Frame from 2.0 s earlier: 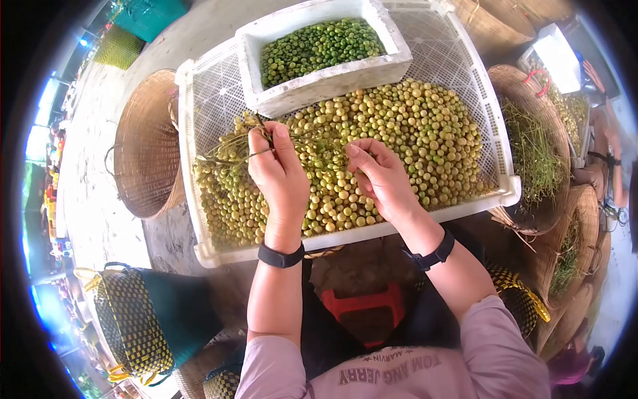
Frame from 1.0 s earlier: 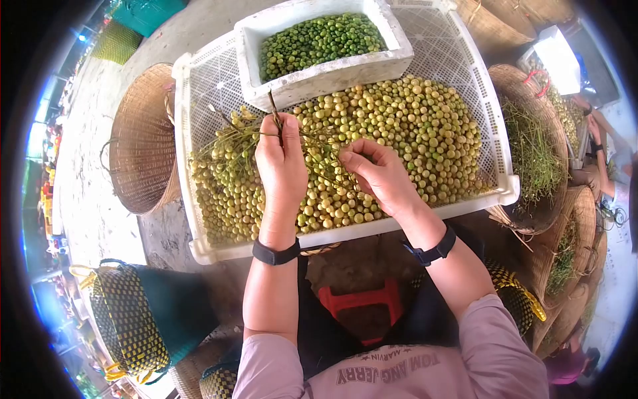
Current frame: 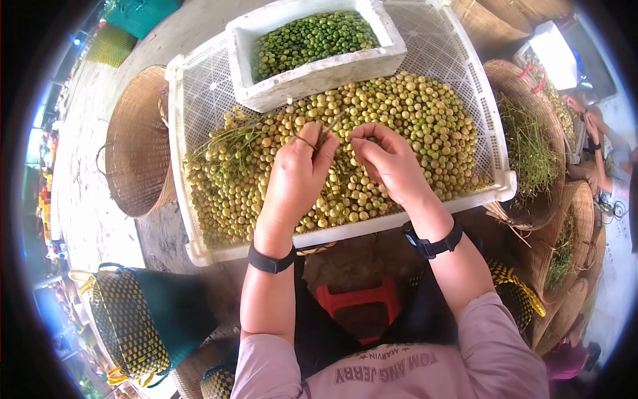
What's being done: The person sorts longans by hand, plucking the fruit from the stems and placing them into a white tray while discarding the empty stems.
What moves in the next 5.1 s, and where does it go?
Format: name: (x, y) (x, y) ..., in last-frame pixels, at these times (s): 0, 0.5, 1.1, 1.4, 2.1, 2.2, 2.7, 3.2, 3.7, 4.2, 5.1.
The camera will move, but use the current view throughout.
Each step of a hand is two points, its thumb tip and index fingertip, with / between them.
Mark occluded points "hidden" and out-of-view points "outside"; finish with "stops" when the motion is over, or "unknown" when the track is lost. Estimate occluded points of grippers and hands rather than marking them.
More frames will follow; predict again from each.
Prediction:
thin, mostly stripped longan stem: (317, 160) (331, 175) (282, 162) (271, 158) (312, 163) (323, 160) (319, 146) (306, 148) (271, 183) (345, 331) (364, 354)
handful of small green longans: hidden hidden (410, 74) (332, 28) hidden hidden hidden hidden hidden hidden hidden
left hand: (333, 138)/(320, 143) (338, 145)/(327, 149) (261, 136)/(267, 141) (247, 136)/(257, 141) (297, 139)/(295, 145) (305, 137)/(305, 144) (298, 125)/(305, 131) (284, 129)/(291, 134) (223, 153)/(236, 158) (277, 331)/(288, 317) (334, 349)/(328, 335)
right hand: (358, 142)/(353, 141) (347, 152)/(350, 146) (407, 54)/(397, 56) outside/(341, 1) (333, 169)/(350, 163) (341, 169)/(354, 162) (388, 147)/(381, 145) (340, 168)/(347, 163) (405, 178)/(384, 189) (387, 357)/(401, 347) (383, 324)/(383, 314)

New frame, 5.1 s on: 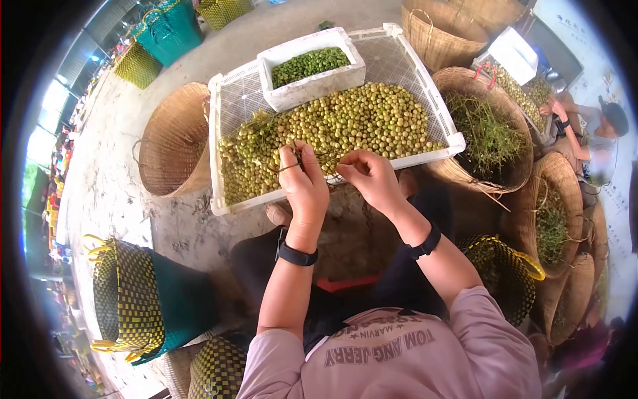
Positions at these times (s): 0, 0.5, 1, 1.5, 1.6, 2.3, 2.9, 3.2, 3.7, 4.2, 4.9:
thin, mostly stripped longan stem: (327, 172) (332, 174) (321, 170) (296, 179) (289, 176) (336, 170) (511, 97) hidden hidden hidden hidden
branch laden with yellow longans: (255, 135) (255, 135) (255, 135) (255, 135) (255, 135) (255, 135) (255, 135) (255, 135) (261, 126) (235, 131) (298, 128)
a few small green longans: hidden hidden (354, 160) (353, 146) (347, 134) hidden hidden hidden (422, 119) hidden hidden
left hand: (307, 144)/(305, 148) (312, 153)/(310, 155) (292, 153)/(296, 157) (265, 153)/(270, 154) (261, 155)/(266, 155) (325, 147)/(330, 145) (435, 178)/(436, 176) (300, 141)/(291, 131) (259, 121)/(253, 115) (192, 105)/(200, 99) (252, 103)/(273, 91)
right hand: (341, 167)/(343, 169) (346, 165)/(345, 173) (358, 156)/(350, 165) (355, 127)/(347, 133) (345, 117)/(341, 122) (330, 174)/(321, 137) (502, 115)/(514, 104) (486, 111)/(493, 104) (408, 117)/(406, 109) (358, 122)/(354, 113) (327, 113)/(318, 121)

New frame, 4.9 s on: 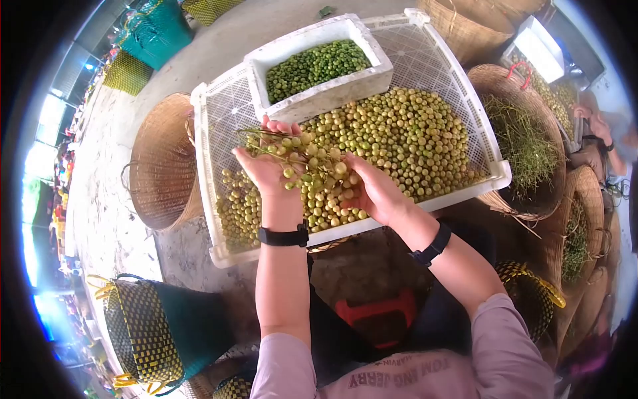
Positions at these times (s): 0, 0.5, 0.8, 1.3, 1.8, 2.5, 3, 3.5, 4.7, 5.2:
branch laden with yellow longans: (307, 163) (320, 165) (317, 162) (305, 157) (313, 161) (318, 166) (312, 167) (313, 165) (323, 165) (312, 163)
a few loose yellow longans: hidden hidden hidden (363, 140) (376, 152) hidden hidden (367, 155) hidden hidden
left hand: (237, 141)/(265, 121) (271, 147)/(280, 146) (272, 145)/(280, 142) (261, 141)/(266, 137) (269, 138)/(274, 136) (287, 130)/(289, 132) (279, 132)/(281, 134) (279, 130)/(279, 133) (291, 127)/(296, 130) (273, 131)/(277, 132)
right hand: (350, 154)/(335, 161) (364, 141)/(351, 144) (360, 156)/(365, 150) (362, 141)/(354, 141) (353, 153)/(354, 152) (337, 161)/(334, 158) (345, 147)/(338, 151) (353, 144)/(348, 152) (344, 141)/(341, 150) (369, 119)/(368, 121)

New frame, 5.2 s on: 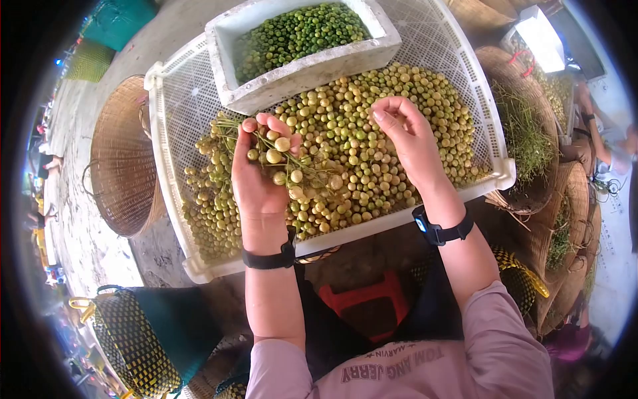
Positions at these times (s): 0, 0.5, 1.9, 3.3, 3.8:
right hand: (379, 111)/(375, 113) (334, 167)/(332, 180) (344, 157)/(341, 166) (362, 147)/(352, 152) (349, 170)/(346, 174)

